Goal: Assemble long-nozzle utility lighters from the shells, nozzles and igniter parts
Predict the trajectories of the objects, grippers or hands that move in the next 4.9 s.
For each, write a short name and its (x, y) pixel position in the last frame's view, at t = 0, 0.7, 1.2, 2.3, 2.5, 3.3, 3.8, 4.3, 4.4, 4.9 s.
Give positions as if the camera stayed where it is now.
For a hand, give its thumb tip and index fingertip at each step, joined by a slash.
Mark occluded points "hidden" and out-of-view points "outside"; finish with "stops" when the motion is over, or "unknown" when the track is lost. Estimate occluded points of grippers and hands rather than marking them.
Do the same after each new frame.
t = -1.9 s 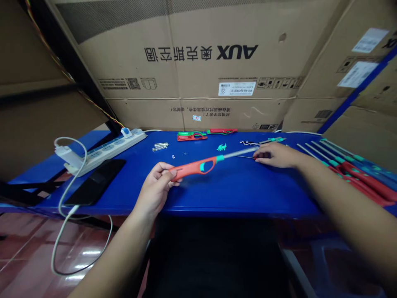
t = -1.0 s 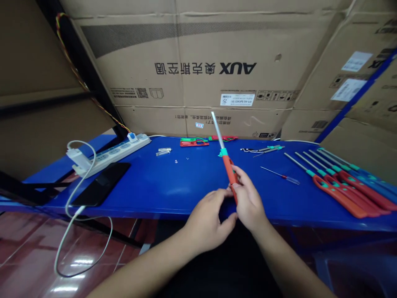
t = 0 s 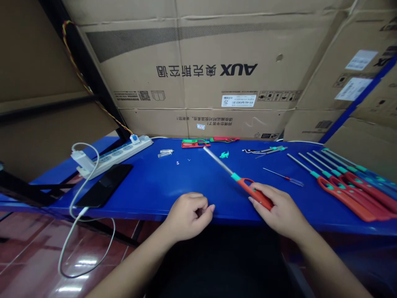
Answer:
orange long-nozzle lighter: (242, 182) (249, 169) (245, 171) (316, 188) (321, 181) (312, 182) stops
left hand: (211, 208)/(198, 219) (213, 209)/(200, 220) (212, 209)/(200, 221) (213, 208)/(201, 219) (213, 209)/(201, 219) (216, 210)/(204, 221) (192, 144)/(190, 145) (185, 148)/(183, 144) stops
right hand: (253, 198)/(249, 188) (259, 181)/(249, 183) (257, 186)/(248, 178) (330, 200)/(334, 192) (331, 195)/(338, 192) (331, 179)/(329, 184) (242, 141)/(243, 139) (230, 147)/(231, 141) (229, 147)/(230, 141) (233, 146)/(233, 141)

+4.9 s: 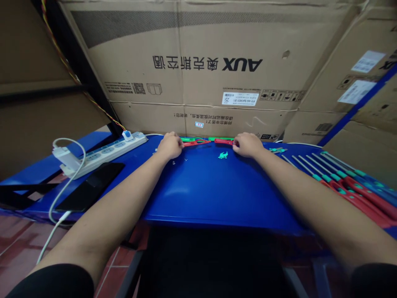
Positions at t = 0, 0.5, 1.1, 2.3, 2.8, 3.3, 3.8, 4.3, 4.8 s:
red lighter shell half, open side up: (195, 143) (204, 184) (219, 201) (219, 202) (218, 202) (218, 202) (218, 203) (219, 200) (232, 205)
red lighter shell half, outer side up: (228, 142) (231, 155) (223, 146) stops
metal nozzle with igniter wires: hidden hidden hidden (273, 136) (262, 148) (244, 184) (249, 193) (251, 206) (252, 204)
left hand: (184, 145)/(182, 141) (181, 184)/(184, 188) (195, 205)/(198, 208) (200, 209)/(202, 202) (200, 207)/(203, 193) (200, 205)/(202, 181) (206, 199)/(208, 187) (213, 211)/(219, 192) (235, 209)/(238, 200)
right hand: (232, 146)/(233, 141) (239, 159)/(239, 159) (258, 142)/(256, 144) (271, 138)/(268, 137) (258, 151)/(256, 150) (242, 186)/(239, 185) (250, 196)/(244, 195) (252, 207)/(244, 205) (256, 209)/(244, 204)

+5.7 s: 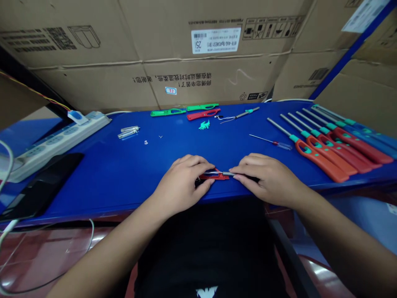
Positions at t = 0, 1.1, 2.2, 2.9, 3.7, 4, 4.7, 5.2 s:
red lighter shell half, open side up: (208, 175) (211, 174) (202, 175) stops
left hand: (213, 180)/(217, 169) (213, 179)/(216, 178) (205, 184)/(205, 177) (205, 182)/(209, 180) (204, 181)/(207, 179) (201, 184)/(200, 171) (196, 185)/(198, 180) (198, 180)/(202, 172)
right hand: (237, 176)/(228, 173) (233, 178)/(231, 177) (228, 174)/(223, 177) stops

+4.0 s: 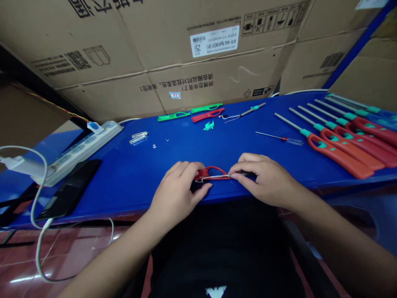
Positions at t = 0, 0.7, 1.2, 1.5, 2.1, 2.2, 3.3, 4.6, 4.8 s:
left hand: (207, 184)/(205, 171) (202, 185)/(203, 181) (203, 180)/(207, 172) (204, 181)/(206, 173) (203, 182)/(206, 182) (204, 185)/(211, 185) (197, 172)/(209, 166) (196, 174)/(206, 172) (198, 172)/(207, 172)

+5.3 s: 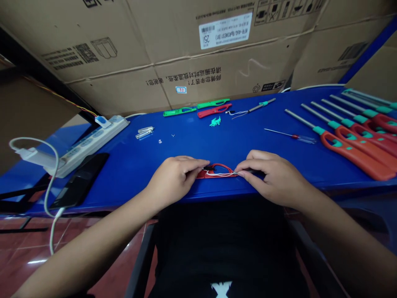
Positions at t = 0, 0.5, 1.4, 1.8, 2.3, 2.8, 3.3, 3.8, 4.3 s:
red lighter shell half, open side up: (210, 172) (210, 172) (210, 175) (211, 175) (209, 179) (200, 180) (198, 180) (197, 180) (203, 180)
metal nozzle with igniter wires: (245, 173) (245, 173) (245, 175) (244, 175) (235, 176) (228, 177) (226, 177) (226, 177) (234, 178)
left hand: (201, 167)/(212, 164) (201, 177)/(211, 165) (203, 177)/(210, 174) (193, 180)/(210, 171) (199, 188)/(211, 173) (201, 188)/(199, 161) (204, 186)/(204, 168) (205, 186)/(205, 175) (203, 185)/(203, 181)
right hand: (241, 171)/(235, 173) (241, 172)/(235, 173) (241, 173)/(234, 175) (240, 174)/(233, 175) (221, 173)/(214, 173) (213, 173)/(206, 177) (213, 175)/(206, 178) (210, 175)/(204, 181) (224, 185)/(219, 183)

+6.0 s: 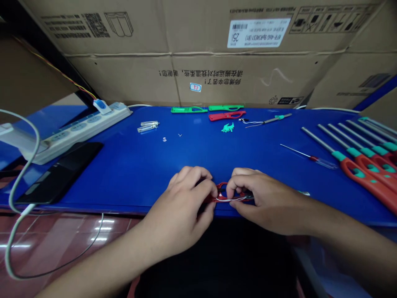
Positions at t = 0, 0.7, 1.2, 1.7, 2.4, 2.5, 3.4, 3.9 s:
left hand: (211, 201)/(217, 199) (217, 200)/(220, 203) (215, 201)/(230, 200) (213, 202)/(228, 200) (211, 201)/(228, 204) (212, 202)/(228, 204) (211, 208)/(220, 200) (209, 208)/(217, 201)
right hand: (235, 200)/(230, 201) (238, 202)/(232, 202) (239, 198)/(230, 202) (240, 201)/(230, 201) (242, 202)/(232, 203) (241, 202)/(231, 204) (237, 200)/(233, 207) (248, 202)/(244, 193)

